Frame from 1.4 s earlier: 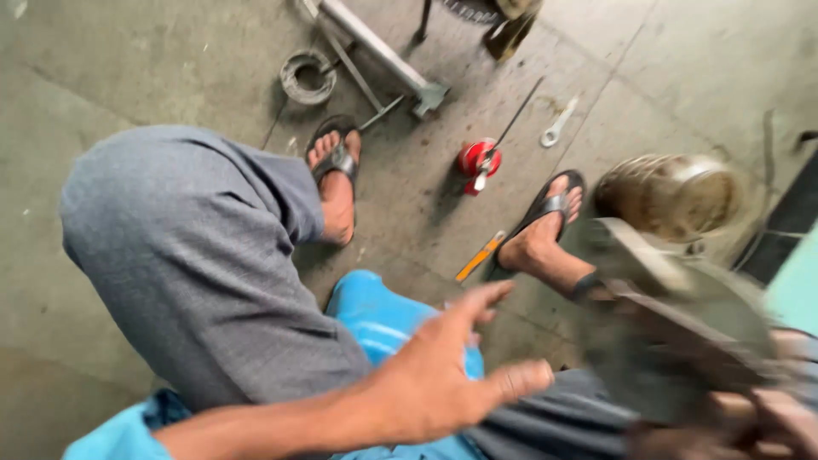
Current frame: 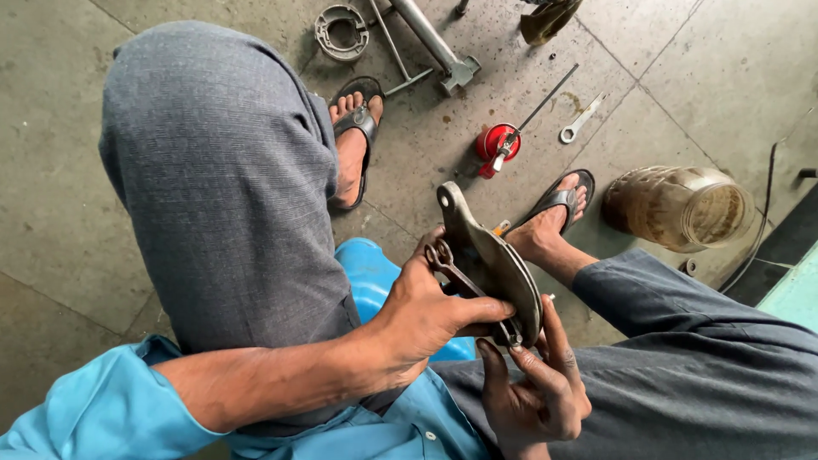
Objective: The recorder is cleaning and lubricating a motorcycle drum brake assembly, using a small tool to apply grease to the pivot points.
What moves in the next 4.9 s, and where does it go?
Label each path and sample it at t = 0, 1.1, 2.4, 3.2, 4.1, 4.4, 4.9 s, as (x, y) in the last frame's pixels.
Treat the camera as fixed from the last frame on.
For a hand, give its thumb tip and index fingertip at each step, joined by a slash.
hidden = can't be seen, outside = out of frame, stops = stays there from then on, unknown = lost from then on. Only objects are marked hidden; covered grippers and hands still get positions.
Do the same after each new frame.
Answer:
round metal brake backing plate with lever arm: (492, 275) (421, 329) (471, 262) stops
left hand: (507, 308)/(495, 262) (426, 374)/(406, 340) (476, 283)/(432, 224) stops
right hand: (489, 336)/(521, 342) (537, 93)/(532, 84) (498, 330)/(487, 313) (496, 334)/(481, 304) (499, 322)/(488, 309) (501, 327)/(488, 311) (492, 318)/(497, 299)

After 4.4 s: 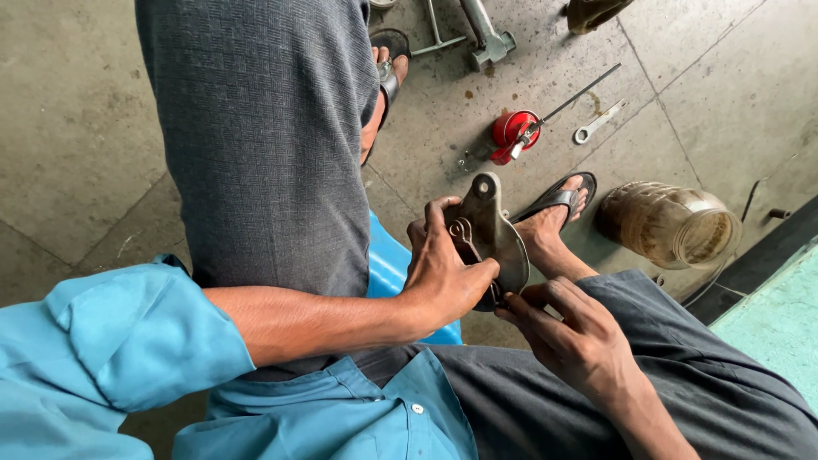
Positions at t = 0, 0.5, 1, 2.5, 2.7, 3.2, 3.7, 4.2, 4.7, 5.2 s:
round metal brake backing plate with lever arm: (492, 247) (493, 244) (494, 247) (504, 247) (507, 250) (576, 242) (604, 236) (591, 258) (585, 268) (598, 273)
left hand: (489, 267)/(454, 200) (492, 266)/(455, 200) (497, 269)/(454, 205) (515, 256)/(463, 231) (518, 257)/(454, 229) (570, 293)/(530, 157) (585, 310)/(566, 177) (548, 339)/(540, 219) (540, 357)/(532, 233) (549, 358)/(531, 236)
right hand: (512, 320)/(505, 300) (506, 308)/(518, 289) (516, 308)/(514, 296) (507, 300)/(545, 276) (521, 295)/(553, 274) (596, 296)/(668, 274) (606, 303)/(666, 299) (625, 329)/(644, 300) (623, 352)/(629, 315) (616, 344)/(647, 321)

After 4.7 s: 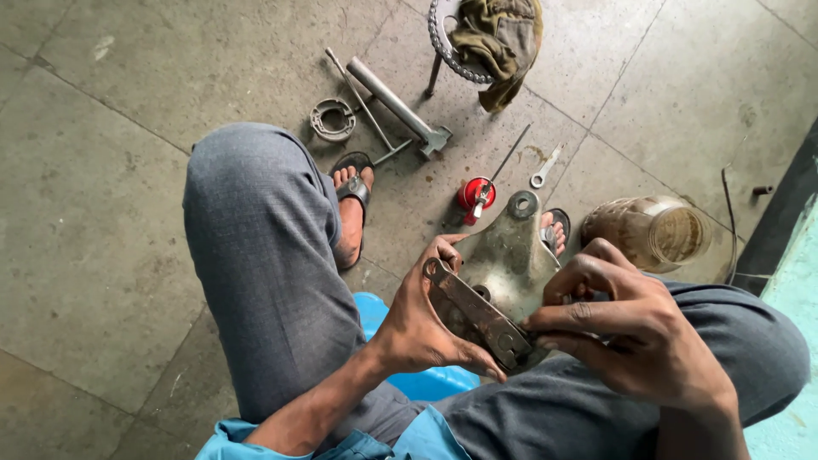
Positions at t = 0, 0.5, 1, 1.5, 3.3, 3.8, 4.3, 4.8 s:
round metal brake backing plate with lever arm: (501, 289) (507, 291) (507, 290) (543, 369) hidden hidden (527, 263) (509, 314)
small metal nut: hidden hidden hidden hidden (624, 174) (613, 197) (591, 239) (535, 350)
left hand: (497, 374)/(461, 272) (497, 373)/(461, 275) (499, 369)/(465, 271) (522, 435)/(491, 338) unknown
right hand: (545, 349)/(533, 317) (528, 345)/(542, 319) (544, 347)/(538, 324) (626, 310)/(620, 300) (647, 194)/(647, 184) (644, 162)/(641, 161) unknown

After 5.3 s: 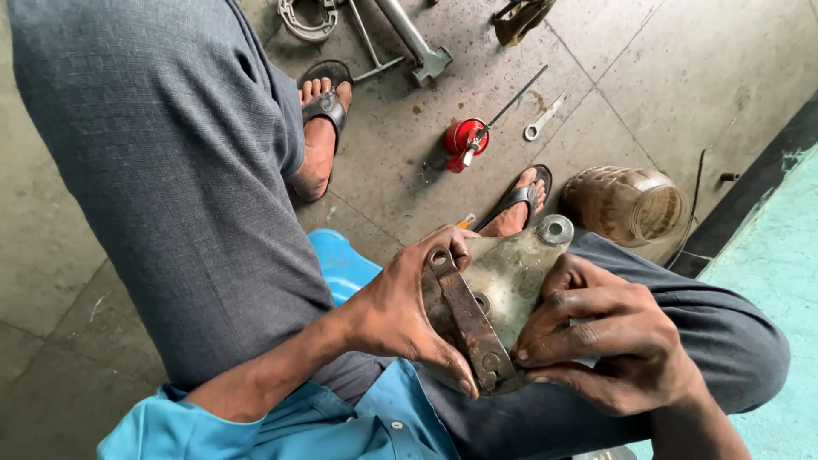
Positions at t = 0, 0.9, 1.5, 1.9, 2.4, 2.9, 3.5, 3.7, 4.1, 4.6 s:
left hand: (469, 387)/(464, 266) (476, 387)/(459, 263) (477, 379)/(450, 264) (476, 381)/(457, 259) (477, 383)/(452, 259) (476, 386)/(458, 256) (478, 386)/(446, 262) (478, 384)/(450, 259) (483, 376)/(452, 263) (477, 393)/(455, 262)
right hand: (530, 385)/(532, 361) (523, 381)/(520, 346) (521, 363)/(518, 334) (509, 371)/(521, 336) (523, 378)/(531, 341) (524, 376)/(531, 340) (513, 376)/(524, 337) (515, 352)/(527, 332) (512, 348)/(520, 334) (500, 377)/(523, 342)

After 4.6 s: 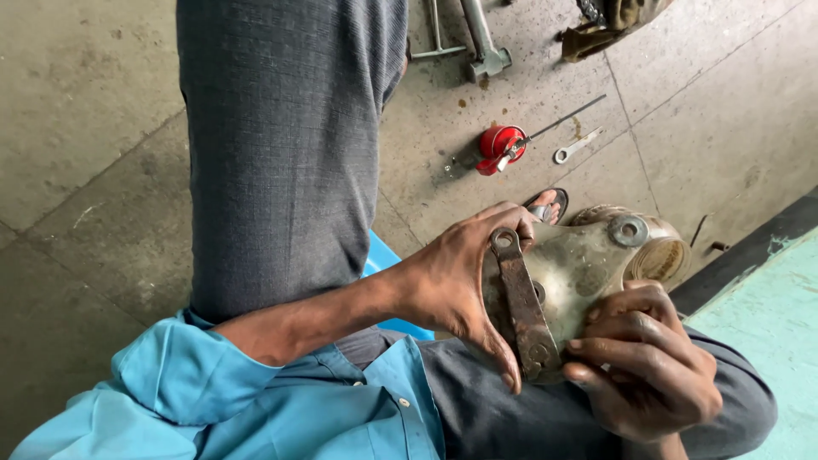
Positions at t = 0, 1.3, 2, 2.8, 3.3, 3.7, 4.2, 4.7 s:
round metal brake backing plate with lever arm: (555, 291) (544, 279) (557, 256) (544, 272) (573, 290) (565, 298) (553, 274) (547, 271)
small metal nut: hidden hidden hidden (540, 320) (538, 348) (529, 346) (517, 342) (518, 342)
left hand: (517, 376)/(528, 247) (543, 319)/(526, 232) (530, 315)/(549, 189) (552, 296)/(526, 239) (532, 313)/(539, 263) (509, 290)/(535, 267) (505, 280)/(537, 245) (503, 290)/(530, 236)
right hand: (557, 362)/(585, 335) (567, 342)/(578, 323) (547, 301)/(551, 294) (541, 322)/(553, 312) (535, 345)/(557, 345) (523, 359)/(553, 353) (508, 336)/(528, 330) (528, 341)/(533, 336)

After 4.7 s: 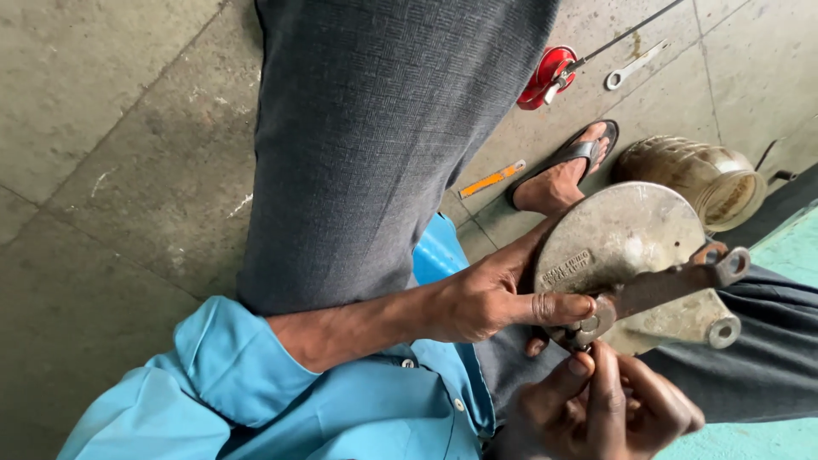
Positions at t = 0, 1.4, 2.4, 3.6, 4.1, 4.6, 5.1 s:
round metal brake backing plate with lever arm: (626, 271) (620, 263) (607, 256) (603, 255) (595, 251) stops
small metal nut: (584, 349) (582, 338) hidden hidden (575, 329) stops
left hand: (581, 308)/(601, 224) (577, 292)/(601, 227) (579, 302)/(588, 196) (577, 300)/(581, 191) (571, 290)/(579, 198) (577, 302)/(588, 192) (569, 292)/(579, 201)
right hand: (598, 350)/(602, 342) (604, 353)/(604, 330) (593, 339)/(585, 329) (601, 341)/(589, 325) (567, 324)/(587, 326) (584, 336)/(576, 320) (570, 328)/(582, 326)

